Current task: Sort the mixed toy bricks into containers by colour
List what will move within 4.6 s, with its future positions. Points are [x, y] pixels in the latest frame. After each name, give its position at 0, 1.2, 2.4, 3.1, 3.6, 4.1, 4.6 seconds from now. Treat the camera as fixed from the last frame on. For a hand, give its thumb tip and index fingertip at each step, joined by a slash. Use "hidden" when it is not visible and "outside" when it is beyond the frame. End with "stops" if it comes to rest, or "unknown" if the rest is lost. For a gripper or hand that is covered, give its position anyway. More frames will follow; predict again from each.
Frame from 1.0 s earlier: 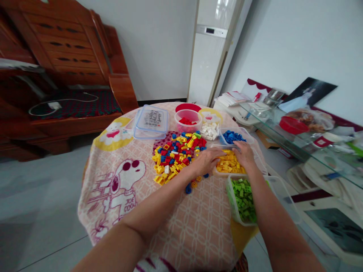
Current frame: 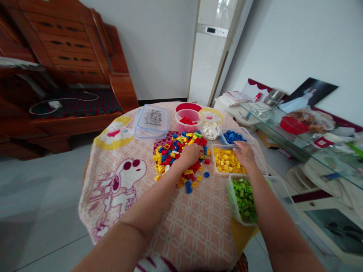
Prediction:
left hand: [199, 152]/[203, 153] [207, 152]/[213, 149] [213, 155]/[219, 154] [201, 158]/[201, 156] [204, 148]/[207, 147] [215, 158]/[224, 152] [198, 166]/[202, 168]

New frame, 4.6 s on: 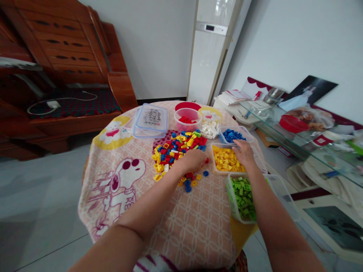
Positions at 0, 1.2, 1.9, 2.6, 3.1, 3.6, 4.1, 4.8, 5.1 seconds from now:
pile of mixed toy bricks: [177, 153] [177, 153] [177, 153] [177, 153] [177, 153] [177, 153] [177, 153] [184, 157] [189, 154]
left hand: [197, 165]/[201, 167] [216, 158]/[215, 154] [214, 164]/[213, 142] [216, 164]/[213, 142] [216, 163]/[215, 144] [216, 163]/[214, 145] [182, 141]/[182, 139] [180, 182]/[178, 154] [192, 166]/[192, 148]
right hand: [233, 147]/[230, 141] [233, 146]/[230, 141] [212, 158]/[210, 159] [220, 163]/[216, 161] [239, 148]/[234, 147] [232, 148]/[228, 145] stops

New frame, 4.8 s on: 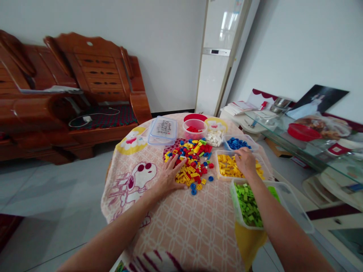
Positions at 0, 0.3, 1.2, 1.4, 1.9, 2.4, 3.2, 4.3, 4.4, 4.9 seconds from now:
pile of mixed toy bricks: [190, 161] [194, 158] [191, 153] [191, 155] [194, 157] [201, 157] [194, 156] stops
left hand: [187, 187]/[185, 160] [198, 172]/[199, 154] [209, 178]/[214, 176] [198, 163]/[205, 159] [181, 155]/[181, 150] [202, 152]/[203, 148] [200, 151]/[201, 148] [194, 149]/[196, 149] [182, 149]/[182, 150] [178, 157]/[176, 157]

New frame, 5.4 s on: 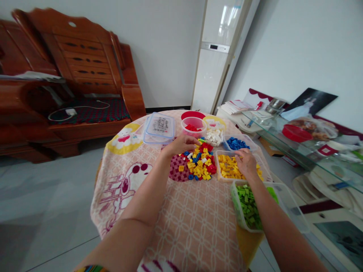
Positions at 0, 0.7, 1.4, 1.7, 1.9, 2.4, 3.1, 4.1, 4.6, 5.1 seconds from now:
yellow toy brick: hidden hidden hidden hidden hidden hidden hidden [188, 141] [207, 144] [221, 153]
left hand: [198, 148]/[200, 146] [209, 152]/[214, 148] [179, 153]/[177, 155] [178, 153]/[179, 155] [178, 154]/[180, 155] [180, 152]/[183, 152] [219, 160]/[224, 157] [185, 148]/[188, 146] [204, 147]/[207, 144] [216, 156]/[221, 151]

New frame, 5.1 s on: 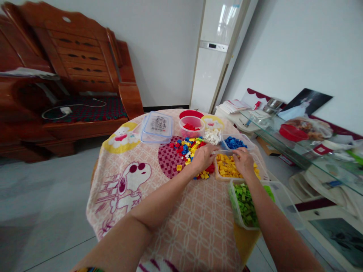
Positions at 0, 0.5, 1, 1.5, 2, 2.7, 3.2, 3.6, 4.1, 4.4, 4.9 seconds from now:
yellow toy brick: hidden hidden hidden hidden [194, 144] [194, 145] [214, 149] [220, 156] hidden hidden hidden
left hand: [214, 156]/[219, 151] [202, 152]/[205, 150] [215, 156]/[219, 154] [213, 156]/[217, 153] [196, 147]/[194, 148] [194, 148]/[194, 147] [211, 151]/[213, 148] [215, 157]/[221, 153] [192, 154]/[195, 154] [205, 151]/[209, 149] [217, 161]/[224, 157]

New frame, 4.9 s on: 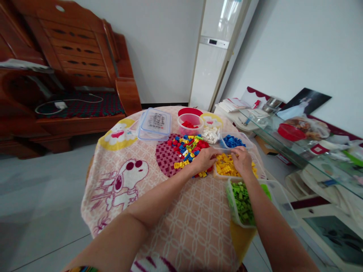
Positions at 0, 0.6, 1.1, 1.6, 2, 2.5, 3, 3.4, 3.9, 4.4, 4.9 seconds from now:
left hand: [215, 160]/[222, 156] [187, 143]/[190, 141] [188, 149]/[191, 149] [209, 155]/[215, 152] [207, 150]/[214, 146] [203, 153]/[203, 153] [201, 149]/[204, 148] [203, 151]/[204, 151] [214, 155]/[221, 152] [196, 151]/[199, 150] [191, 156]/[195, 154]

